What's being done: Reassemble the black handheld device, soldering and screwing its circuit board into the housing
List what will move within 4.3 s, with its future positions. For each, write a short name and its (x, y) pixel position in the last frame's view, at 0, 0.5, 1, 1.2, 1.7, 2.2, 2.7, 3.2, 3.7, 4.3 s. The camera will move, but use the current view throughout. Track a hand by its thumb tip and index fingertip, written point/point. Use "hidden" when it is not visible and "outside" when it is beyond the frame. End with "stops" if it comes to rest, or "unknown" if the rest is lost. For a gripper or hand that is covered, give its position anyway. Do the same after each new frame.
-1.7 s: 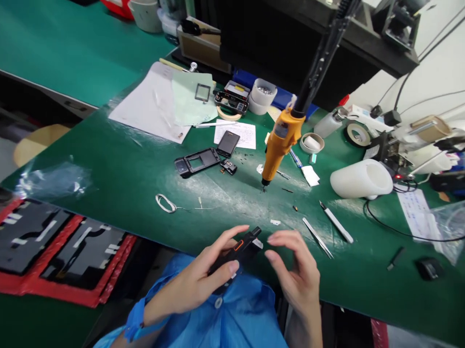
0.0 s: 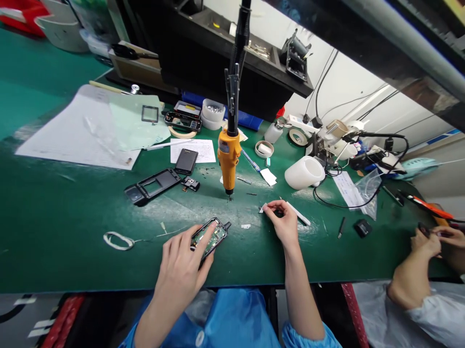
small strip with white backing: (262, 209) (257, 219) (240, 249) (238, 250) (240, 252) (244, 274) (234, 273) (232, 261) stops
left hand: (206, 242)/(217, 220) (221, 241)/(226, 228) (242, 243)/(240, 246) (241, 246)/(240, 246) (238, 262)/(236, 246) (226, 258)/(225, 254) (232, 271)/(231, 265) (226, 261)/(234, 269) (228, 268)/(231, 259) (222, 260)/(220, 257)
right hand: (263, 202)/(268, 206) (257, 215)/(262, 214) (242, 239)/(248, 235) (239, 242)/(246, 235) (239, 252)/(248, 236) (251, 271)/(244, 276) (243, 281)/(234, 281) (238, 261)/(233, 262) (236, 257)/(233, 245) (239, 251)/(235, 258)

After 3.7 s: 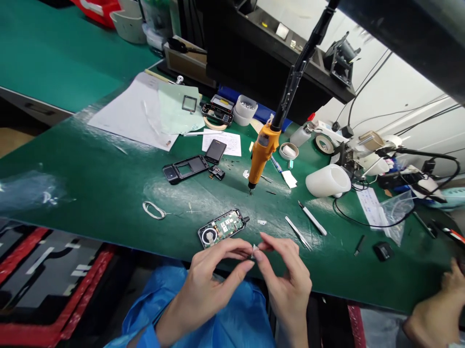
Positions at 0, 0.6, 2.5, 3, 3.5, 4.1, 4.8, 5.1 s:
small black plastic module: (217, 172) (217, 172) (217, 172) (217, 172) (217, 172) (217, 172) (224, 178) (246, 241)
left hand: (249, 257)/(254, 248) (243, 249)/(242, 245) (218, 146)/(214, 148) (218, 107)/(212, 105) (197, 200)/(203, 197) (200, 188)/(193, 186) (224, 187)/(227, 166) (243, 246)/(248, 221)
right hand: (258, 249)/(258, 236) (260, 244)/(255, 250) unknown

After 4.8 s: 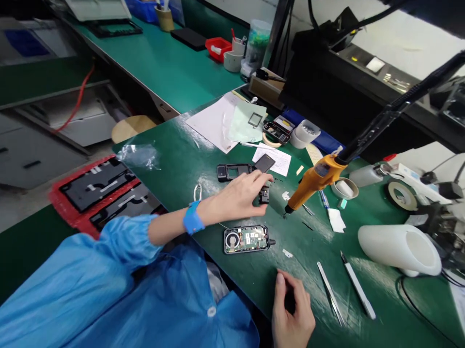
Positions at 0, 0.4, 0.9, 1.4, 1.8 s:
small black plastic module: (264, 194) (266, 268) (260, 287) (257, 285) (226, 246)
left hand: (261, 202)/(271, 183) (263, 272)/(279, 248) (259, 288)/(278, 276) (253, 284)/(272, 273) (224, 247)/(231, 232)
right hand: (278, 277)/(274, 272) (283, 277)/(266, 266) (270, 276)/(260, 290) (266, 277)/(257, 295) (264, 253)/(264, 238)

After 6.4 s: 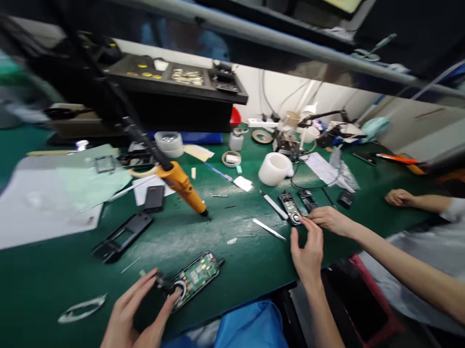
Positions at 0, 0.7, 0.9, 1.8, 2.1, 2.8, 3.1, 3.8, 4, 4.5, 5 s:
small black plastic module: hidden (184, 330) (186, 329) (195, 269) (195, 269) (192, 271) (192, 272) (191, 273) (192, 273) (192, 271) (191, 276)
right hand: (293, 228)/(297, 219) (198, 296)/(200, 308) (195, 300)/(203, 314) (203, 254)/(210, 243) (203, 255)/(210, 243) (201, 256)/(204, 249) (201, 256)/(203, 249) (199, 255)/(202, 250) (199, 255)/(203, 249) (198, 255)/(204, 250) (208, 259)/(207, 243)

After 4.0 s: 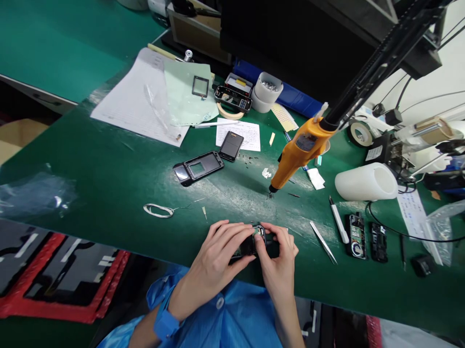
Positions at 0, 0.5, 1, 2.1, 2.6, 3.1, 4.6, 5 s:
black handheld device with exposed circuit board: (247, 245) (248, 243) (249, 248) (243, 261) (241, 264) (245, 269) (267, 260) (268, 267)
small black plastic module: (248, 245) (249, 243) (249, 248) (249, 261) (248, 262) (257, 272) (279, 238) (278, 245)
left hand: (251, 249)/(256, 231) (250, 248)/(255, 231) (250, 255)/(257, 235) (245, 262)/(250, 254) unknown
right hand: (257, 231)/(259, 227) (257, 231)/(258, 227) (268, 243)/(267, 225) (259, 256)/(260, 237) (253, 258)/(260, 236) (263, 265)/(265, 240) (292, 253)/(291, 247) (293, 246)/(292, 239)

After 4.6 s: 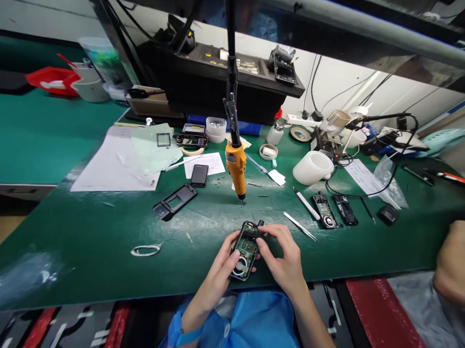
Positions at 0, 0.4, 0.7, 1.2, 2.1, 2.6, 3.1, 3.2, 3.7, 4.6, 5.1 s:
black handheld device with exposed circuit board: (246, 251) (247, 257) (246, 261) (245, 261) (246, 264) (244, 267) (244, 266) (244, 266) (239, 254) (240, 238) (240, 238)
small black plastic module: (250, 230) (251, 236) (248, 241) (250, 242) (246, 244) (245, 245) (245, 244) (245, 244) (237, 233) (238, 219) (238, 219)
orange electric screwdriver: (236, 168) (236, 168) (236, 168) (236, 168) (236, 168) (236, 168) (236, 168) (236, 168) (236, 168) (256, 155) (270, 145)
left hand: (237, 246)/(242, 231) (243, 247)/(244, 237) (243, 242)/(244, 242) (239, 242)/(243, 241) (245, 241)/(251, 248) (237, 242)/(245, 247) (239, 241)/(247, 241) (239, 239)/(248, 240) (234, 232)/(235, 231) (236, 198)/(236, 196) (246, 190)/(241, 200)
right hand: (260, 237)/(257, 232) (261, 231)/(260, 227) (256, 240)/(257, 228) (254, 249)/(260, 232) (259, 248)/(251, 237) (251, 247)/(247, 247) (252, 245)/(253, 259) (253, 243)/(253, 257) (247, 212)/(245, 210) (252, 136)/(242, 164) (289, 108)/(259, 148)

